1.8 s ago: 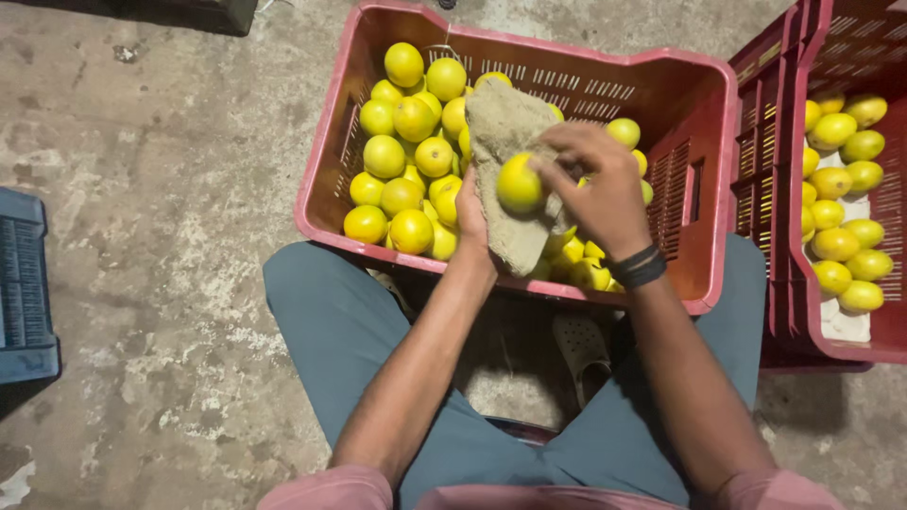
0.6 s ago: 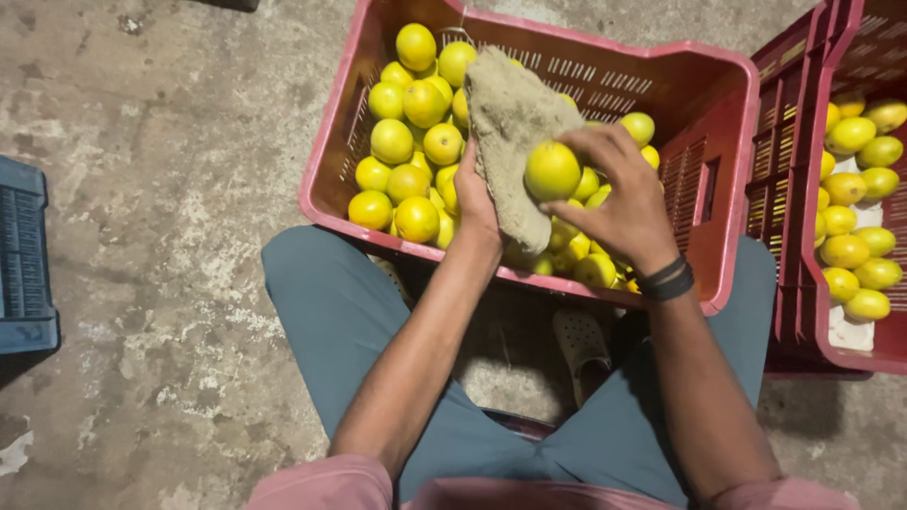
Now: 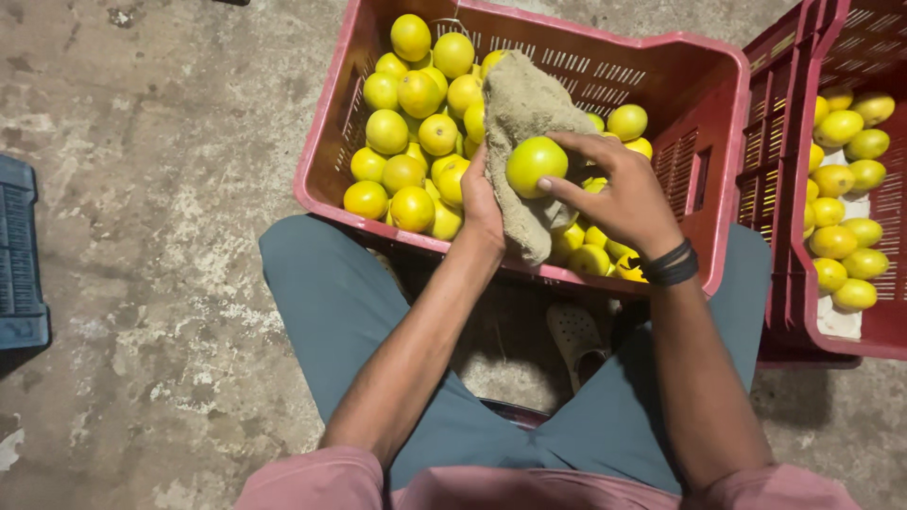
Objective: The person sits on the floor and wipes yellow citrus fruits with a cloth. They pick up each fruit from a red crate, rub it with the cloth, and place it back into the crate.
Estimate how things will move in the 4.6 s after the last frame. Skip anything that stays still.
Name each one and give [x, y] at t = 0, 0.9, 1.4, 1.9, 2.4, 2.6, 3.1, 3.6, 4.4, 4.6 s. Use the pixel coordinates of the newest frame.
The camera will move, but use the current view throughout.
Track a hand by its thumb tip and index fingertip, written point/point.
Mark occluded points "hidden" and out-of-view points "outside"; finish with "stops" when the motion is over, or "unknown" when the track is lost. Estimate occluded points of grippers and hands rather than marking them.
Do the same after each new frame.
beige cloth: [524, 127] [500, 121] [523, 131] [528, 156] [514, 157] [519, 157] [529, 184] [541, 186] [537, 175] [533, 164]
yellow citrus fruit: [537, 166] [709, 245] [843, 306] stops
greenish citrus fruit: [640, 181] [640, 181] [634, 148] [628, 114] [536, 186] [543, 205] [552, 153] [566, 139] [563, 151] [555, 174]
left hand: [486, 137]/[524, 123] [452, 115]/[496, 98] [474, 123]/[516, 109] [476, 133]/[520, 116] [469, 144]/[512, 128] [470, 132]/[515, 118] [510, 150]/[544, 149] [505, 151]/[543, 141] stops
right hand: [543, 192]/[553, 137] [760, 151]/[786, 120] [606, 169]/[618, 141] [622, 127]/[632, 97] [529, 212]/[530, 156] [542, 224]/[537, 169] [542, 178]/[568, 132] [575, 155]/[597, 119] [552, 173]/[578, 123] [541, 197]/[562, 147]

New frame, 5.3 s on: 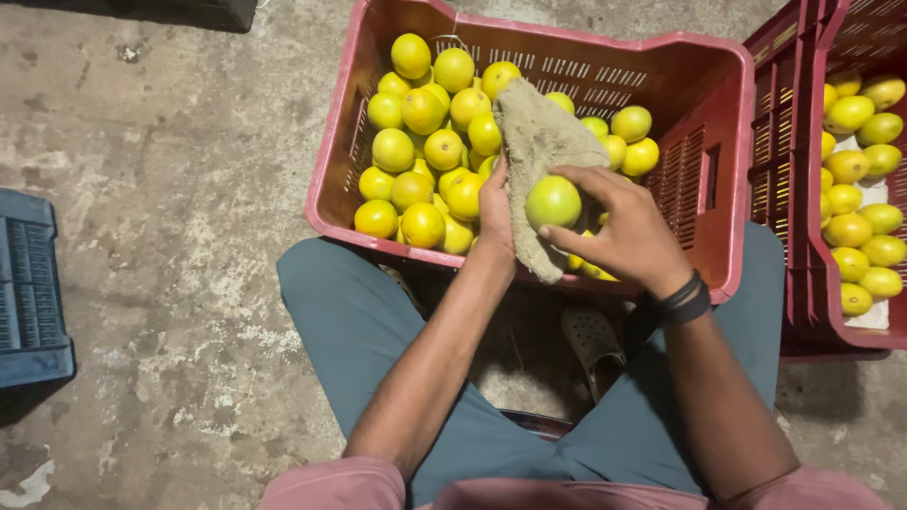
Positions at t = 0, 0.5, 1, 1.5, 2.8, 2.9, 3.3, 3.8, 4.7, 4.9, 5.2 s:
beige cloth: [539, 159] [542, 183] [546, 183] [539, 188] [533, 182] [531, 176] [497, 142] [421, 120] [490, 147] [511, 171] [517, 156]
greenish citrus fruit: [553, 204] [574, 155] [580, 160] [565, 152] [568, 169] [563, 181] [727, 148] [770, 156] [863, 172] stops
bright yellow citrus fruit: [468, 195] [468, 195] [468, 195] [468, 195] [468, 195] [468, 195] [468, 195] [468, 195] [574, 116] [537, 145] [529, 191]
left hand: [506, 149]/[541, 134] [510, 148]/[552, 137] [520, 154]/[555, 147] [512, 157]/[547, 146] [497, 156]/[537, 139] [495, 155]/[528, 138] [443, 131]/[484, 105] [363, 118]/[404, 85] [422, 125]/[492, 104] [464, 129]/[520, 112] [477, 142]/[524, 130]
right hand: [545, 226]/[558, 167] [565, 183]/[582, 129] [560, 180]/[576, 127] [556, 173]/[580, 122] [570, 158]/[584, 129] [548, 202]/[555, 155] [713, 165]/[738, 130] [543, 160]/[538, 115] [574, 146]/[575, 77] [544, 166]/[548, 108] [535, 184]/[542, 166]

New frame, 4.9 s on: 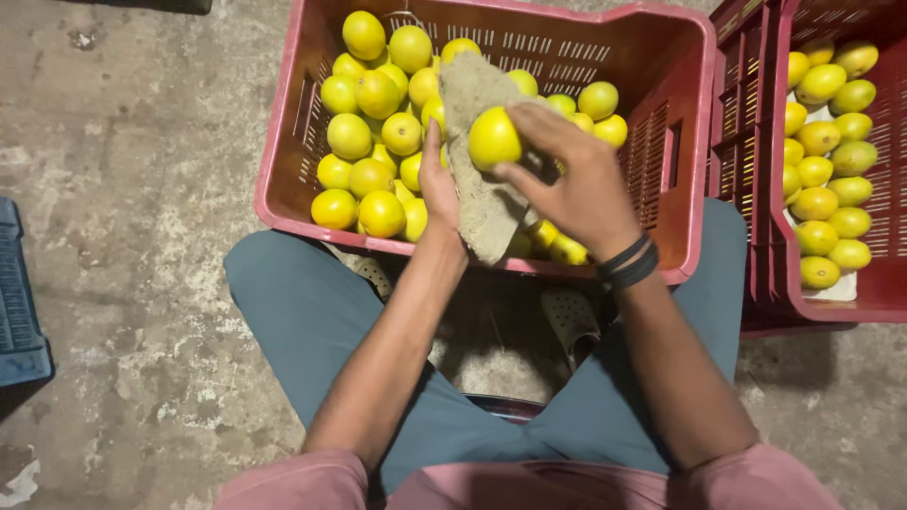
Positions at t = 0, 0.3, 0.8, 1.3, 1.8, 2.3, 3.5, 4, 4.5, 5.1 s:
beige cloth: [482, 163] [489, 147] [495, 175] [502, 181] [500, 181] [489, 157] [498, 179] [495, 181] [500, 179] [496, 173]
bright yellow citrus fruit: [496, 139] [495, 186] [518, 149] [539, 133] [519, 141] [500, 176] [524, 160] [509, 150] [515, 151] [501, 122]
left hand: [431, 120]/[489, 100] [446, 133]/[495, 119] [468, 143]/[498, 129] [470, 142]/[512, 128] [471, 148]/[508, 136] [464, 142]/[500, 132] [457, 142]/[494, 125] [460, 131]/[492, 118] [456, 140]/[497, 124] [443, 134]/[499, 118]
right hand: [509, 159]/[509, 98] [502, 178]/[511, 158] [504, 180]/[533, 123] [521, 164]/[550, 104] [525, 142]/[537, 106] [507, 207]/[492, 143] [516, 186]/[520, 133] [501, 181]/[515, 110] [513, 139]/[521, 107] [520, 126]/[527, 92]

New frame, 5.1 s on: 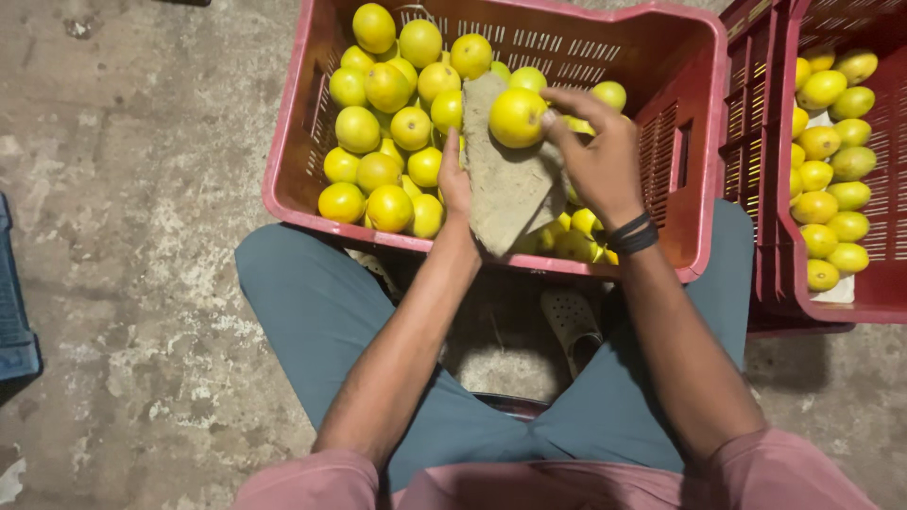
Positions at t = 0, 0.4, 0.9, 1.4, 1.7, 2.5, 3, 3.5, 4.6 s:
beige cloth: [506, 170] [500, 151] [498, 171] [506, 164] [496, 147] [502, 156] [508, 166] [513, 158] [514, 149]
bright yellow citrus fruit: [517, 118] [511, 178] [518, 154] [514, 136] [498, 175] [528, 174] [533, 135] [531, 159] [518, 165]
left hand: [453, 130]/[510, 115] [448, 128]/[498, 113] [449, 130]/[497, 114] [453, 120]/[509, 105] [448, 128]/[498, 114] [455, 124]/[501, 108] [478, 124]/[523, 112] [477, 127]/[520, 112] [479, 135]/[523, 124]
right hand: [536, 122]/[543, 88] [503, 200]/[516, 147] [509, 183]/[516, 123] [539, 124]/[548, 94] [497, 195]/[505, 142] [522, 201]/[538, 130] [517, 171]/[541, 100] [533, 182]/[540, 124] [535, 176]/[550, 111]

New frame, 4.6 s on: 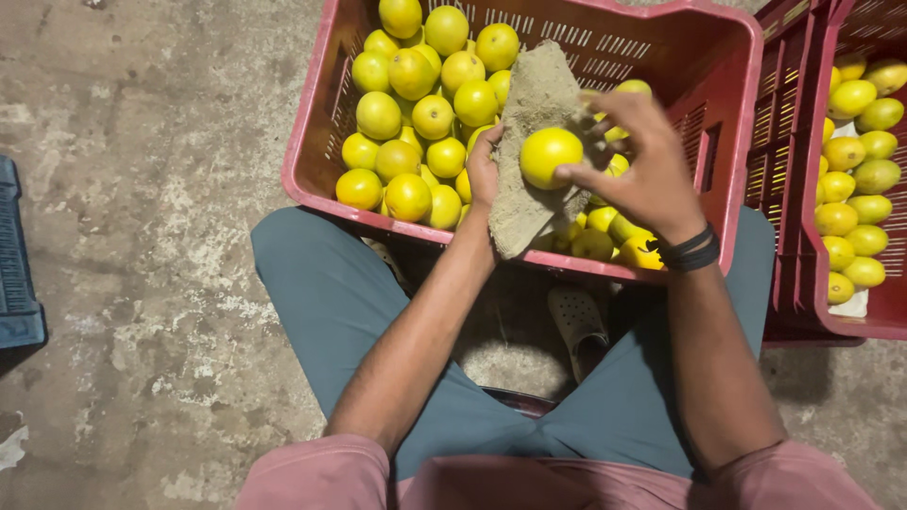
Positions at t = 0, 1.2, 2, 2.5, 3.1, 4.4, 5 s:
bright yellow citrus fruit: [551, 157] [839, 41] stops
yellow-green citrus fruit: hidden [609, 187] [641, 98] [553, 133] [552, 148] [554, 173] [554, 168]
left hand: [500, 126]/[546, 116] [480, 116]/[525, 95] [483, 128]/[537, 107] [497, 121]/[547, 111] [495, 120]/[541, 105] [506, 126]/[544, 119] [504, 128]/[549, 116]
right hand: [560, 170]/[580, 103] [643, 132]/[647, 113] [621, 127]/[661, 74] [545, 171]/[561, 105] [540, 182]/[549, 113] [542, 200]/[541, 142] [555, 186]/[555, 133]

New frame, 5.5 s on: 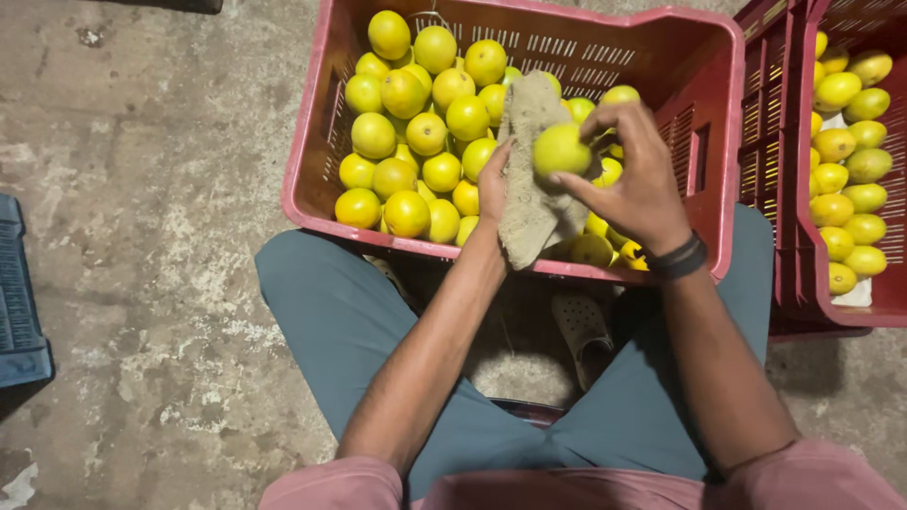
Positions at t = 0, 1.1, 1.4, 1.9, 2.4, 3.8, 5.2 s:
beige cloth: [537, 173] [535, 156] [535, 158] [540, 162] [534, 146] [536, 147] [543, 141]
yellow-green citrus fruit: [563, 153] [556, 181] [544, 161] [575, 115] [555, 168] [554, 165] [556, 177]
right hand: [553, 173]/[586, 127] [551, 212]/[557, 148] [536, 195]/[555, 133] [583, 142]/[602, 99] [552, 201]/[558, 136] [561, 207]/[577, 134] [561, 214]/[568, 145]

